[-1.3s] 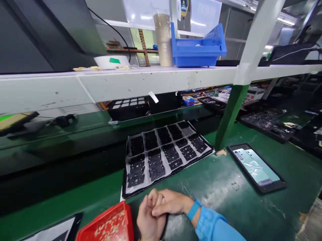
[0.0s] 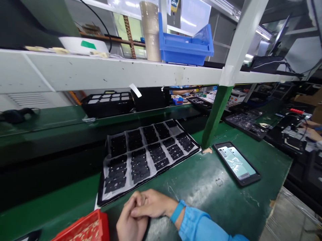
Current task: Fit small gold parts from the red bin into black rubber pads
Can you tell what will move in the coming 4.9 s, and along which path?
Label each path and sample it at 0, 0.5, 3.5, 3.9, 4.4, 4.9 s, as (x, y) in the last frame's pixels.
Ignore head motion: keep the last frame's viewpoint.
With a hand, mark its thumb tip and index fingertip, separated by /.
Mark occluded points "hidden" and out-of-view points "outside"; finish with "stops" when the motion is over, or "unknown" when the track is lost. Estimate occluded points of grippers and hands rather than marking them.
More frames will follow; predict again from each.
black rubber pad: hidden hidden outside (150, 229) (139, 235) outside
left hand: (135, 196)/(137, 208) (128, 202)/(138, 198) outside (147, 230)/(150, 218) (141, 231)/(150, 220) (139, 233)/(151, 224)
right hand: (126, 222)/(137, 211) (125, 222)/(136, 218) (136, 202)/(136, 203) (153, 221)/(155, 213) (151, 223)/(143, 228) (147, 231)/(139, 239)

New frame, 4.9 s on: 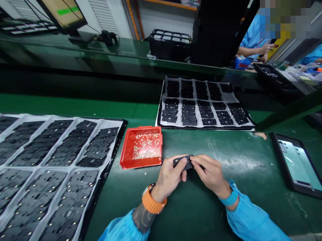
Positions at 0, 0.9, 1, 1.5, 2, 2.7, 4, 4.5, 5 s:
red plastic bin: (142, 147) (142, 147) (142, 147) (146, 146) (171, 151) (177, 147) (174, 147) stops
black rubber pad: (184, 162) (182, 159) (179, 157) (142, 145) (156, 147) (167, 151) (188, 176) (188, 177) (181, 169)
left hand: (189, 157)/(192, 157) (188, 154)/(191, 153) (187, 155)/(191, 151) (136, 148)/(144, 138) (155, 148)/(157, 142) (167, 149)/(169, 146) (193, 173)/(193, 179) (191, 174)/(191, 180) (183, 167)/(183, 171)
right hand: (196, 160)/(188, 161) (192, 153)/(190, 154) (185, 148)/(183, 147) (159, 155)/(158, 146) (183, 155)/(182, 159) (180, 162)/(177, 152) (199, 174)/(187, 171) (196, 175)/(185, 174) (195, 166)/(186, 171)

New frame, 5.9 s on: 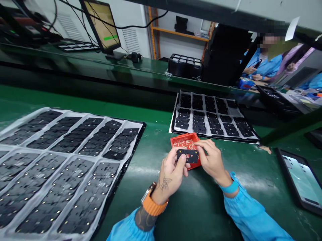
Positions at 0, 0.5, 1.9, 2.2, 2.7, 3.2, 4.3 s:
black rubber pad: (187, 156) (201, 169) (200, 169) (200, 170) (200, 170) (200, 172) (201, 174)
left hand: (185, 153)/(185, 152) (199, 167)/(201, 171) (201, 164)/(199, 166) (201, 163)/(198, 165) (199, 163)/(198, 168) (197, 163)/(195, 174) (197, 165)/(197, 173)
right hand: (201, 147)/(194, 145) (207, 166)/(202, 163) (208, 164)/(201, 166) (208, 167)/(200, 164) (207, 167)/(202, 167) (207, 169)/(202, 170) (207, 170)/(202, 170)

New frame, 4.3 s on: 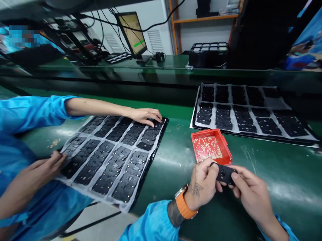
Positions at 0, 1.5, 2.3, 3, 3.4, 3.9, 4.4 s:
black rubber pad: (224, 174) (223, 171) (217, 168) (222, 172) (220, 170) (226, 175) (227, 182)
left hand: (220, 165)/(221, 172) (226, 175)/(216, 184) (219, 163)/(215, 173) (223, 173)/(214, 185) (220, 169)/(213, 180) (225, 175)/(218, 187) (226, 182)/(220, 193)
right hand: (233, 172)/(226, 170) (229, 186)/(235, 192) (227, 179)/(227, 187) (231, 187)/(235, 193) (229, 184)/(233, 191) (235, 174)/(230, 179) (238, 181)/(239, 189)

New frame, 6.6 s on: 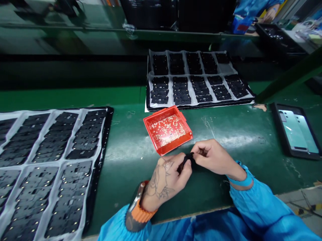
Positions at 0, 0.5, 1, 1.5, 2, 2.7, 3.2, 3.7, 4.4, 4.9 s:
black rubber pad: (188, 159) (185, 163) (185, 163) (187, 160) (182, 154) (181, 153) (181, 156) (182, 155) (185, 157) (188, 158)
left hand: (186, 160)/(182, 172) (185, 156)/(185, 166) (184, 156)/(182, 167) (187, 158)/(184, 169) (184, 148)/(183, 154) (184, 147)/(182, 155) (182, 152)/(176, 166) (182, 152)/(176, 166) (184, 154)/(180, 166) (188, 158)/(182, 170)
right hand: (195, 156)/(198, 162) (194, 154)/(194, 162) (194, 155)/(194, 162) (197, 155)/(199, 160) (190, 154)/(190, 160) (191, 151)/(192, 161) (194, 162)/(197, 167) (194, 161)/(195, 165) (193, 151)/(193, 157) (196, 154)/(197, 160)

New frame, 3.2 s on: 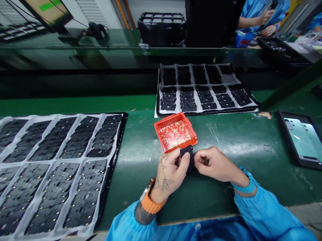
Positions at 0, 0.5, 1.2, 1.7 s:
black rubber pad: (187, 158) (188, 158) (190, 159) (193, 161)
left hand: (188, 154)/(182, 167) (188, 154)/(182, 167) (190, 156)/(186, 168) (193, 160)/(188, 171)
right hand: (199, 164)/(202, 170) (199, 165)/(200, 168) (198, 154)/(198, 160) (201, 157)/(202, 163)

